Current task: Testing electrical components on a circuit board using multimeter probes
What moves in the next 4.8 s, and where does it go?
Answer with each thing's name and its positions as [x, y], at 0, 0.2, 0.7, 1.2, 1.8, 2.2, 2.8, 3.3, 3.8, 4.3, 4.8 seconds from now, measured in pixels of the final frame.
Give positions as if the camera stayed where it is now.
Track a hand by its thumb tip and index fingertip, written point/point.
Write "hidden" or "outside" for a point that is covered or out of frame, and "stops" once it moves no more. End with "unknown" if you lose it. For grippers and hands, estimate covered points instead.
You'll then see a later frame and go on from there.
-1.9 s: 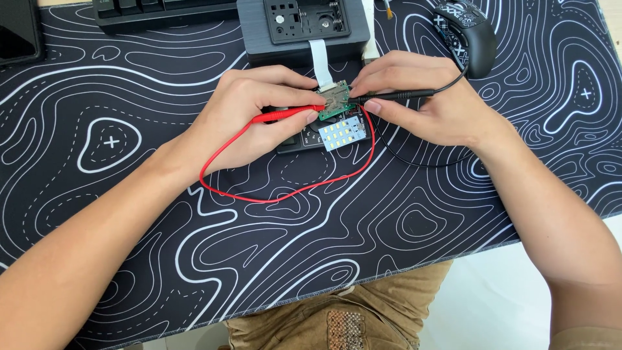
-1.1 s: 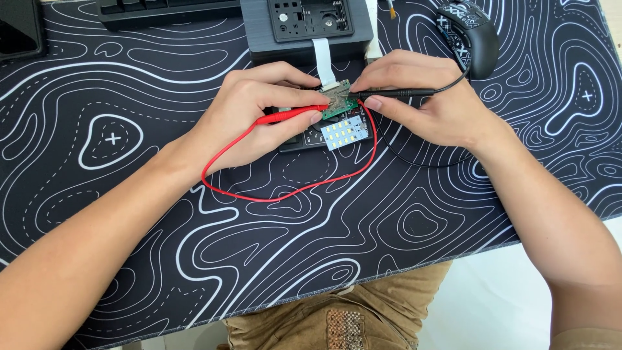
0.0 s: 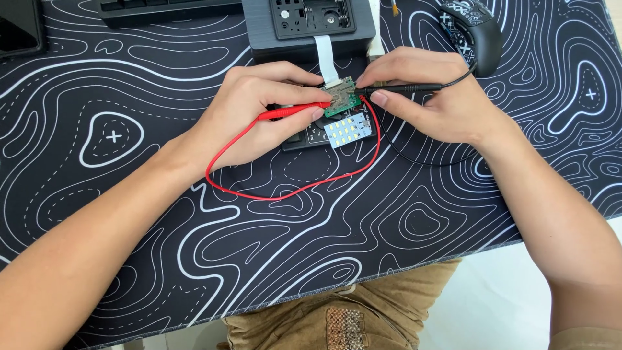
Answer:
red multimeter probe: [294, 110] [294, 110] [295, 110] [298, 112] [300, 115] [304, 116] stops
left hand: [318, 110]/[333, 99] [318, 111]/[333, 100] [320, 111]/[332, 100] [320, 110]/[334, 99] [327, 110]/[340, 96] stops

